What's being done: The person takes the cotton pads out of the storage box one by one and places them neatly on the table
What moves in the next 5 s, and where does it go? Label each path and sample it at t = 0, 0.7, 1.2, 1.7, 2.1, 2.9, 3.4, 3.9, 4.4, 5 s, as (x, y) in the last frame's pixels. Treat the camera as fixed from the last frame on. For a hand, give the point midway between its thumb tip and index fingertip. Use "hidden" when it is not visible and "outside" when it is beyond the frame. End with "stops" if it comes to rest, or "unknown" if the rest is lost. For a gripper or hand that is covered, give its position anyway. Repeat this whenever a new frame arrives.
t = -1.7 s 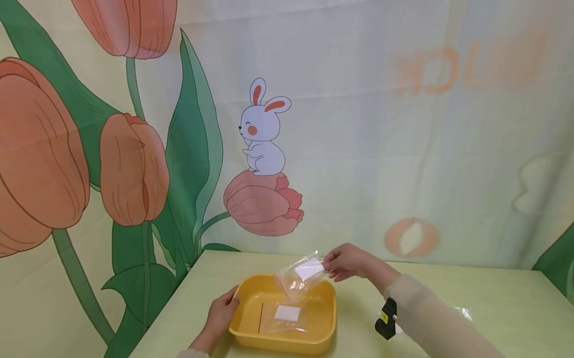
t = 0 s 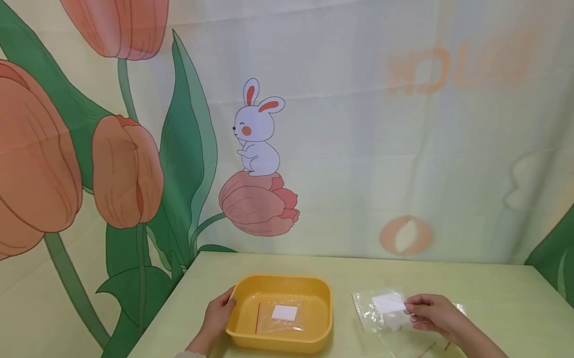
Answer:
clear zip bag with white cotton pad: (382, 309) (414, 330) (420, 338) (418, 339) stops
right hand: (385, 294) (413, 307) (418, 315) (416, 317) (417, 318) (409, 287) (383, 256) (347, 234) (313, 230) (282, 249)

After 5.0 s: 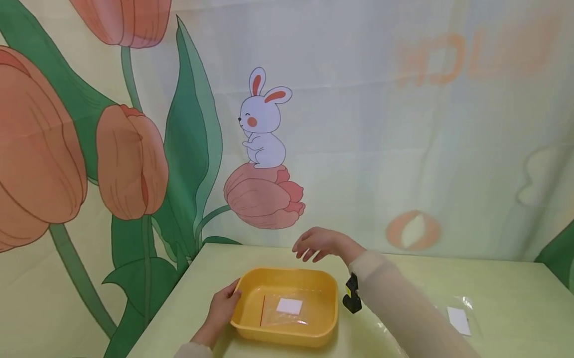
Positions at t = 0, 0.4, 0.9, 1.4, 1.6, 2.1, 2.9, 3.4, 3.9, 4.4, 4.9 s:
clear zip bag with white cotton pad: (285, 311) (285, 311) (285, 311) (285, 311) (282, 313) (282, 312) (282, 310) (280, 305) (284, 288) (293, 275) (311, 273)
right hand: (287, 243) (279, 260) (278, 271) (285, 280) (290, 284) unknown

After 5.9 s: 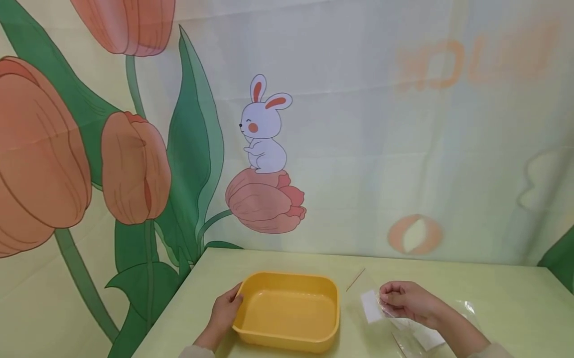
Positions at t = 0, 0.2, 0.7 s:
clear zip bag with white cotton pad: (369, 302) (377, 309) (390, 318)
right hand: (363, 284) (368, 292) (380, 300)

